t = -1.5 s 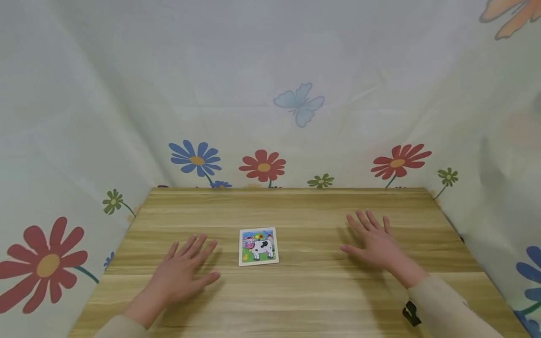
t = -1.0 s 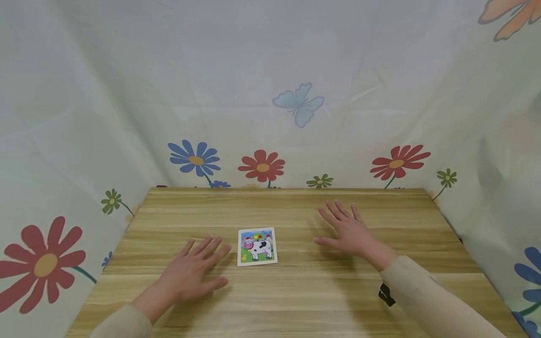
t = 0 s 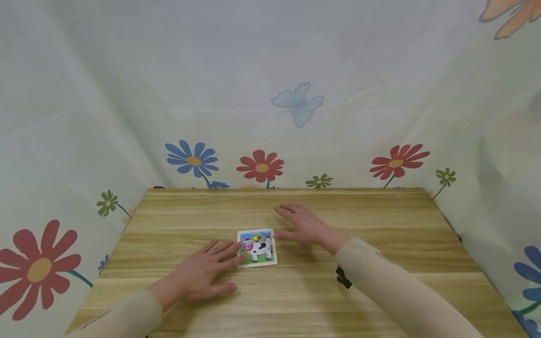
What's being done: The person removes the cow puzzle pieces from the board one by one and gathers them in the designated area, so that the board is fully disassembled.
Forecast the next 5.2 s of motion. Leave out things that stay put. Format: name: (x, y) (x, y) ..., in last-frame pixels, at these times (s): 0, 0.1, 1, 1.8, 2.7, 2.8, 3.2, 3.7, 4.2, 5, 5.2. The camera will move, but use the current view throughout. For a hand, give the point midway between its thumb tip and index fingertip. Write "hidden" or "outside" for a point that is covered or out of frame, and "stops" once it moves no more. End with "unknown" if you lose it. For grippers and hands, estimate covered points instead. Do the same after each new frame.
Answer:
right hand: (270, 220) (268, 221) (259, 224) (247, 233) stops

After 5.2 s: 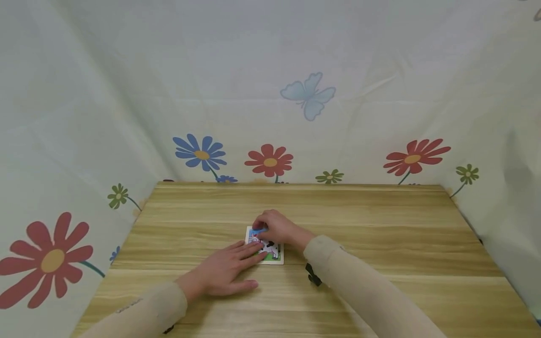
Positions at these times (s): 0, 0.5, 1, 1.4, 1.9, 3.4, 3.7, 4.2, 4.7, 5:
blue puzzle piece with cow's head: (254, 233) (253, 234) (252, 234) (252, 235) (251, 235) (251, 233) (260, 231) (286, 222) (304, 222) (307, 223)
right hand: (251, 231) (250, 230) (249, 230) (249, 231) (249, 231) (249, 226) (256, 222) (280, 214) (298, 215) (300, 217)

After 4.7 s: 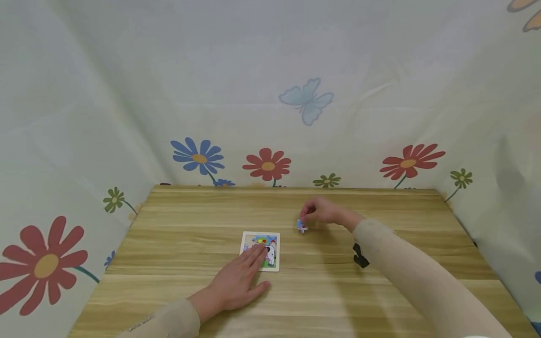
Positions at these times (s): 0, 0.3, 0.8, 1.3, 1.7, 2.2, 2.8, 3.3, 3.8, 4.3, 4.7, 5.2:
right hand: (296, 218) (298, 220) (299, 222) (289, 221) (267, 225) (254, 232) (250, 236) stops

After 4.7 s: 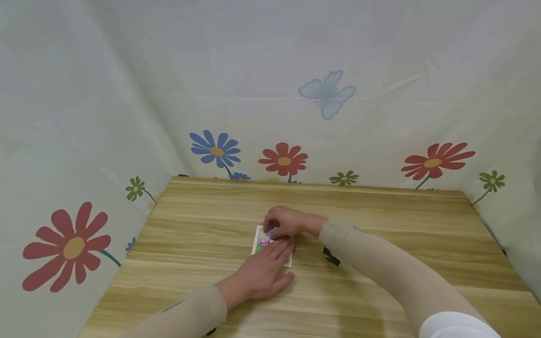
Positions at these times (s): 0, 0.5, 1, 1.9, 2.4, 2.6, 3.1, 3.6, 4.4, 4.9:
blue puzzle piece with yellow patch: (271, 233) (271, 233) (270, 233) (272, 234) (271, 234) (271, 234) (270, 233) (272, 233) (288, 227) (315, 226)
right hand: (263, 232) (263, 232) (262, 232) (263, 232) (262, 232) (262, 232) (263, 233) (264, 232) (280, 225) (305, 222)

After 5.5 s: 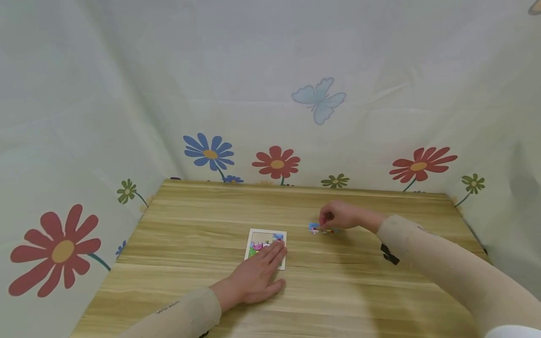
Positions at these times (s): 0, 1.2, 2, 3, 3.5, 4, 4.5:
right hand: (316, 225) (316, 224) (321, 227) (288, 222) (271, 229) (268, 237) (269, 237)

